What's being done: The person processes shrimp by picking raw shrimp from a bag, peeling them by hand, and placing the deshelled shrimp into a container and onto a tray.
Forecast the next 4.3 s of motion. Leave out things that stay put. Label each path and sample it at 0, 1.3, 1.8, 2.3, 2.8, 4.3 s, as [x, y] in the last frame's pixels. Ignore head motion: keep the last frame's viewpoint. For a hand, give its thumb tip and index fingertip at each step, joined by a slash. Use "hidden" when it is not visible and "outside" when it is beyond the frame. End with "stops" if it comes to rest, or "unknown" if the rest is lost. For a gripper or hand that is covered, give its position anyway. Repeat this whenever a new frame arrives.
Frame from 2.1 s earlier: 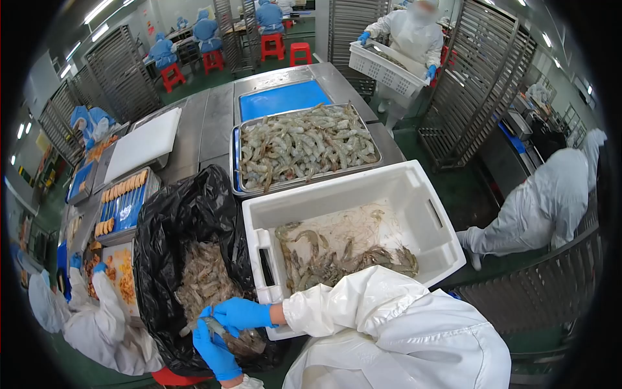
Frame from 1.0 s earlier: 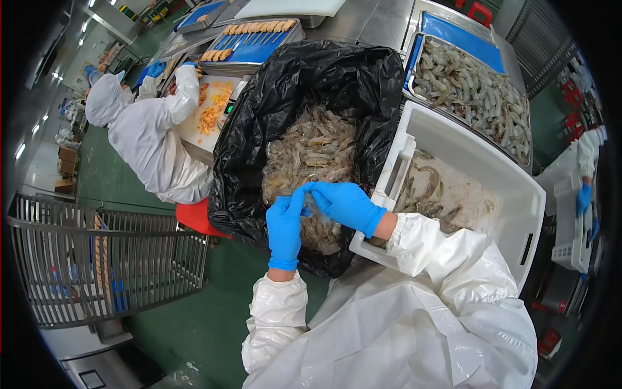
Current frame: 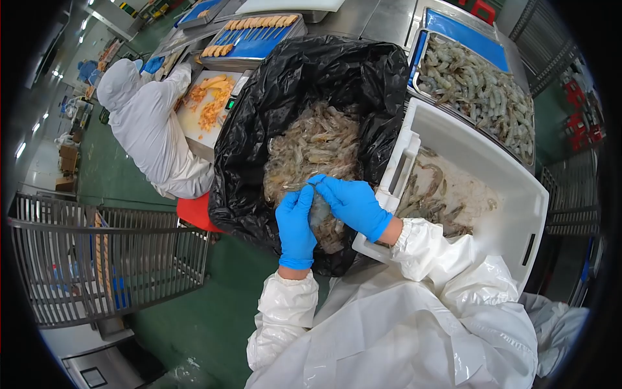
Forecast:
grey raw shrimp: [317, 201] [313, 193] [287, 169] [338, 178] [312, 176] [494, 92]
left hand: [303, 190]/[312, 185] [297, 178]/[301, 165] [273, 164]/[271, 151] [342, 177]/[343, 168] [304, 160]/[313, 151] [487, 81]/[484, 81]
right hand: [317, 194]/[316, 184] [316, 195]/[322, 198] [332, 182]/[322, 170] [327, 183]/[327, 176] [335, 188]/[331, 186] [442, 178]/[450, 177]

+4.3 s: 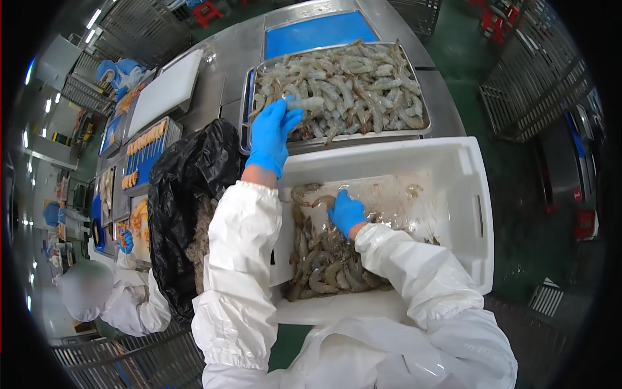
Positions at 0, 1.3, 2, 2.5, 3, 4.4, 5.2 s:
grey raw shrimp: hidden [188, 301] [198, 296] [193, 294] [199, 294] [198, 295] [194, 299]
left hand: [283, 104]/[288, 100] [189, 303]/[190, 295] [190, 297]/[191, 290] [190, 295]/[191, 288] [195, 296]/[198, 289] [189, 295]/[197, 296] [188, 300]/[195, 300]
right hand: [332, 207]/[342, 199] [192, 305]/[208, 307] [205, 305]/[216, 305] [199, 301]/[200, 288] [206, 297]/[215, 300] [204, 297]/[204, 291] [198, 304]/[193, 291]

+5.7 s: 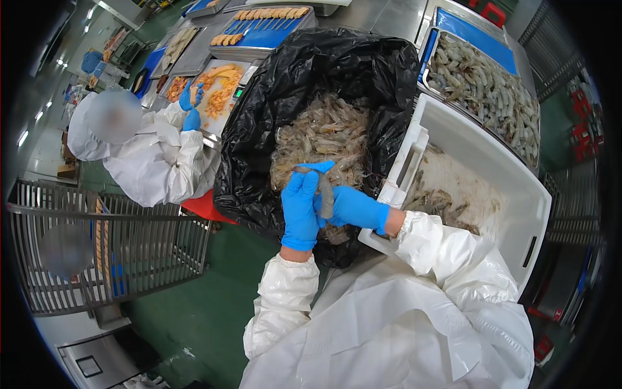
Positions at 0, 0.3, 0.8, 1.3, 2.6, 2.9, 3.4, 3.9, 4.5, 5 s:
grey raw shrimp: [325, 190] [302, 173] [320, 182] [460, 86] hidden hidden hidden hidden hidden hidden
grey raw shrimp: hidden hidden hidden hidden [297, 152] [286, 164] [306, 170] [291, 165] [307, 159] [307, 160]
left hand: [307, 172]/[319, 165] [282, 164]/[288, 158] [313, 169]/[319, 177] [453, 66]/[454, 71] [306, 155]/[311, 142] [292, 159]/[290, 146] [299, 159]/[305, 156] [285, 159]/[291, 151] [311, 161]/[312, 149] [311, 162]/[316, 151]
right hand: [320, 203]/[318, 207] [325, 180]/[327, 174] [335, 194]/[341, 192] [433, 151]/[432, 149] [322, 168]/[314, 170] [298, 172]/[297, 176] [311, 180]/[321, 183] [326, 157]/[324, 143] [323, 171]/[324, 171] [326, 171]/[329, 173]

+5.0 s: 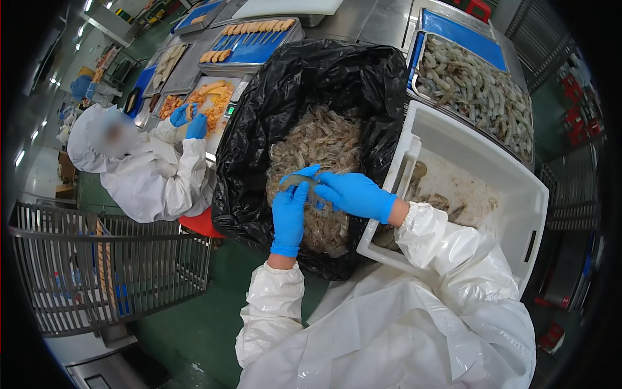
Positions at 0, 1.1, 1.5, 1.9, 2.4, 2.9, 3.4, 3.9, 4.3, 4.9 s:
grey raw shrimp: [300, 179] [309, 182] [320, 192] [324, 194] [325, 198] [325, 201] [326, 196] [296, 174] [299, 187] [459, 94]
left hand: [305, 181]/[310, 170] [313, 183]/[317, 188] [312, 187]/[314, 197] [318, 187]/[320, 196] [311, 189]/[314, 189] [316, 189]/[318, 195] [311, 184]/[317, 178] [281, 173]/[287, 170] [299, 182]/[302, 187] [459, 77]/[460, 78]
right hand: [320, 188]/[324, 190] [323, 195]/[321, 181] [325, 194]/[324, 182] [325, 195]/[332, 189] [329, 192]/[326, 185] [324, 196]/[332, 191] [327, 184]/[323, 178] [319, 200]/[319, 195] [313, 200]/[318, 197] [423, 178]/[422, 176]

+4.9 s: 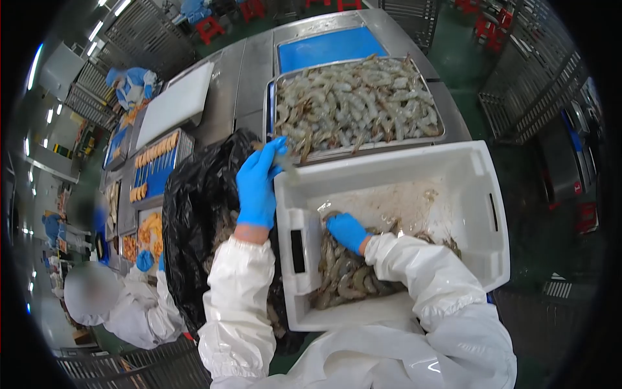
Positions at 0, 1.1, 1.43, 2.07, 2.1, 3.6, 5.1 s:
grey raw shrimp: hidden [254, 256] [225, 300] [210, 308] [210, 307] [213, 296] [222, 306]
left hand: [270, 148]/[278, 142] [236, 277]/[253, 268] [210, 303]/[215, 296] [202, 309]/[203, 300] [202, 309]/[203, 299] [211, 296]/[218, 298] [208, 306]/[214, 296]
right hand: [335, 226]/[334, 225] [251, 273]/[244, 259] [234, 291]/[215, 286] [214, 311]/[225, 308] [214, 310]/[226, 308] [223, 299]/[225, 294] [232, 306]/[231, 307]

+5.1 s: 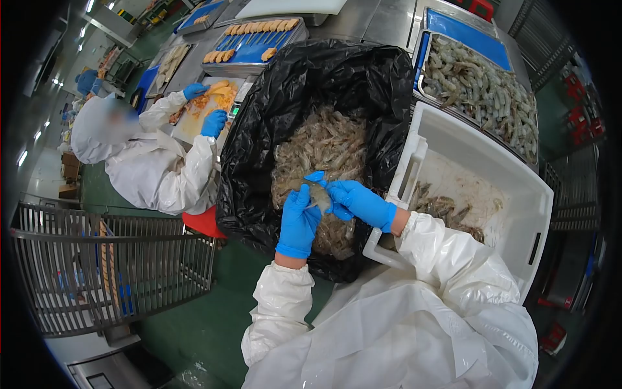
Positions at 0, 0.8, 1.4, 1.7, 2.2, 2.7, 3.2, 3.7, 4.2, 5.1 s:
grey raw shrimp: [319, 194] [325, 195] [328, 194] [323, 185] [312, 185] [298, 196] [393, 197] [489, 71] hidden hidden
left hand: [305, 185]/[317, 177] [309, 185]/[313, 188] [311, 183]/[317, 190] [315, 184]/[321, 187] [297, 178]/[303, 171] [290, 183]/[293, 186] [389, 167]/[391, 177] [476, 59]/[478, 65] [465, 157]/[466, 150] [320, 174]/[321, 162]
right hand: [330, 198]/[323, 200] [332, 195]/[332, 191] [327, 186]/[330, 183] [328, 185]/[325, 178] [326, 214]/[324, 206] [301, 195]/[307, 182] [417, 193]/[418, 190] [431, 197]/[430, 195] [428, 204]/[432, 201] [343, 189]/[331, 172]

